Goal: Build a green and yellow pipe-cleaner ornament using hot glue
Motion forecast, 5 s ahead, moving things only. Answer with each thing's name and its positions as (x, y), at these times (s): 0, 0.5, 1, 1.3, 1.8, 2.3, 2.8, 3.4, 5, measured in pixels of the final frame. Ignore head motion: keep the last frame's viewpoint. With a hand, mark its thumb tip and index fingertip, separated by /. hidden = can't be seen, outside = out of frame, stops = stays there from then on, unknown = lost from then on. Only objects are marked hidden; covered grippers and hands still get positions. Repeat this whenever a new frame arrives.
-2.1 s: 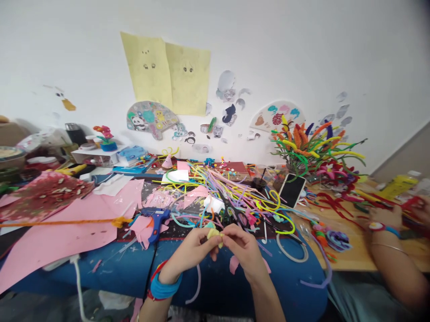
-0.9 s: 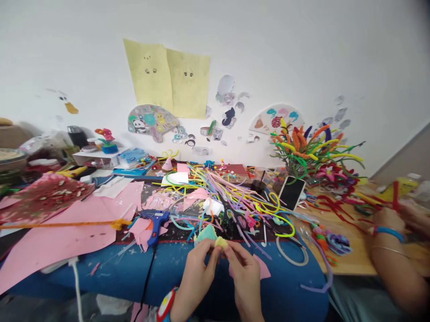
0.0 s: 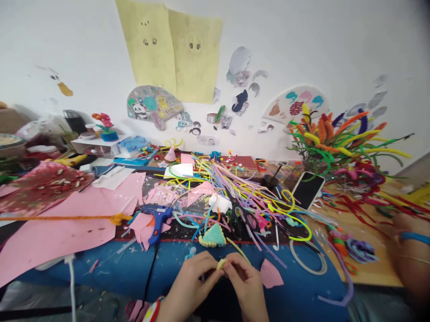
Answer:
green and yellow pipe-cleaner wedge ornament: (213, 236) (212, 232) (215, 228) (215, 230) (215, 227) (214, 231) (215, 229) (210, 230) (216, 267)
small yellow zigzag pipe-cleaner piece: (221, 265) (221, 246) (226, 247) (223, 250) (221, 253) (231, 260) (228, 257) (230, 256) (232, 272)
left hand: (222, 268)/(221, 273) (202, 242)/(201, 239) (204, 243)/(207, 236) (205, 244)/(209, 240) (204, 248)/(212, 243) (201, 251)/(210, 253) (204, 253)/(212, 252) (202, 251)/(199, 236) (221, 270)/(202, 253)
right hand: (224, 261)/(223, 267) (225, 242)/(222, 245) (229, 241)/(227, 248) (227, 245)/(225, 250) (226, 246)/(224, 253) (234, 254)/(231, 260) (231, 253)/(228, 257) (234, 251)/(230, 255) (231, 272)/(228, 274)

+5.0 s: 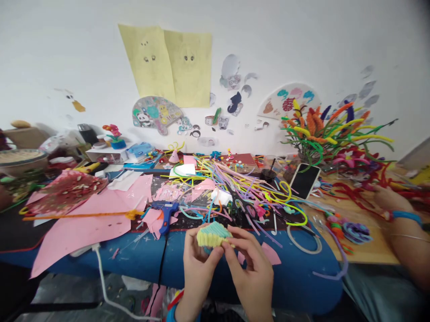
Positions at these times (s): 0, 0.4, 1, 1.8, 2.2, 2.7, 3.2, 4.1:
green and yellow pipe-cleaner wedge ornament: (213, 234) (212, 236) (212, 237) (212, 237) (213, 237) (215, 237) (215, 239) (211, 252)
small yellow zigzag pipe-cleaner piece: (228, 243) (231, 247) (223, 250) (221, 244) (224, 245) (224, 243) (222, 245) (223, 262)
left hand: (219, 243)/(205, 233) (210, 234)/(205, 235) (212, 235)/(207, 234) (219, 241)/(205, 237) (215, 238)/(204, 233) (201, 236)/(207, 223) (200, 246)/(203, 229) unknown
right hand: (228, 244)/(225, 245) (236, 248)/(236, 250) (230, 259)/(223, 259) (231, 252)/(222, 246) (231, 251)/(229, 245) (228, 249)/(229, 236) (229, 256)/(227, 246) (225, 268)/(228, 252)

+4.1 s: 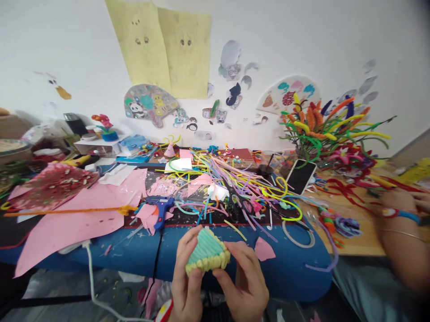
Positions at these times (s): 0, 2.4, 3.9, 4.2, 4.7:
green and yellow pipe-cleaner wedge ornament: (208, 250) hidden (220, 263) (222, 264) (224, 262)
small yellow zigzag pipe-cleaner piece: (220, 261) (204, 273) (217, 230) stops
right hand: (222, 267)/(226, 250) (211, 275)/(203, 275) (224, 267)/(221, 252) (225, 269)/(223, 254) (225, 268)/(222, 257)

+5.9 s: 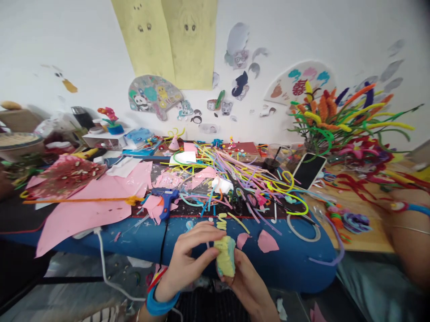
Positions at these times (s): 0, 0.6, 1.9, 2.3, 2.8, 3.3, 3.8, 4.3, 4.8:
green and yellow pipe-cleaner wedge ornament: (225, 256) (219, 261) (206, 263) (204, 259) (187, 264) (194, 264) (166, 227) (140, 208) (134, 206)
left hand: (219, 251)/(225, 236) (191, 247)/(213, 247) (183, 233)/(204, 264) (177, 233)/(199, 250) (179, 218)/(199, 220) (174, 317)/(191, 234) (174, 232)/(155, 203) (135, 206)/(142, 202) (123, 208)/(132, 205)
right hand: (235, 251)/(222, 249) (227, 263)/(216, 261) (208, 264)/(202, 265) (208, 263)/(202, 259) (194, 263)/(187, 246) (205, 252)/(198, 251) (199, 216)/(192, 207) (161, 203)/(173, 201) (168, 195)/(166, 199)

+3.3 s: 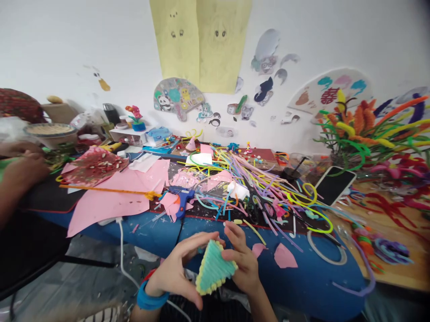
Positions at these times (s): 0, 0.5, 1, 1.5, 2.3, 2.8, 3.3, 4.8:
green and yellow pipe-cleaner wedge ornament: (214, 267) (186, 226) (160, 203) (155, 201) (165, 209) (167, 217) (167, 218) (163, 220)
blue hot glue gun: (183, 199) (183, 199) (183, 198) (187, 194) (210, 224) (208, 230) (208, 231) (210, 235)
left hand: (194, 319)/(210, 236) (193, 231)/(177, 201) (157, 201)/(162, 198) (146, 201)/(153, 199) (157, 216)/(162, 195) (159, 230)/(159, 202) (160, 231)/(159, 202) (154, 233)/(158, 203)
right hand: (225, 257)/(221, 255) (216, 219)/(208, 209) (178, 200)/(189, 201) (187, 194)/(184, 198) (197, 225)/(197, 231) (197, 230)/(196, 225) (200, 231)/(197, 226) (201, 233)/(198, 234)

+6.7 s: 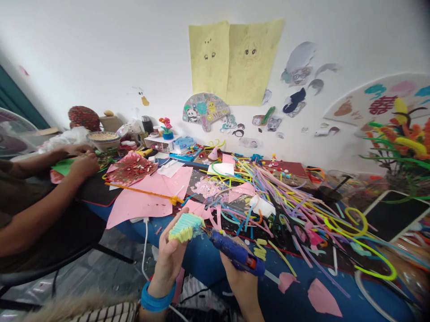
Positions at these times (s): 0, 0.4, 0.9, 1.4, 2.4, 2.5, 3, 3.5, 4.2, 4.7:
green and yellow pipe-cleaner wedge ornament: (185, 228) (185, 227) (183, 226) (154, 225) (213, 225) (220, 228) (232, 231) (244, 221) (239, 224) (245, 236)
small yellow zigzag pipe-cleaner piece: (260, 250) (260, 250) (260, 250) (260, 250) (260, 250) (261, 249) (263, 241) (251, 254) (249, 264) (275, 257)
blue hot glue gun: (235, 251) (235, 251) (231, 252) (221, 232) (207, 204) stops
left hand: (177, 238)/(184, 212) (174, 235)/(183, 212) (170, 233)/(182, 212) (131, 234)/(151, 214) (198, 225)/(213, 212) (205, 228)/(219, 216) (219, 229)/(231, 220) (234, 217)/(244, 212) (228, 221)/(239, 213) (234, 234)/(242, 223)

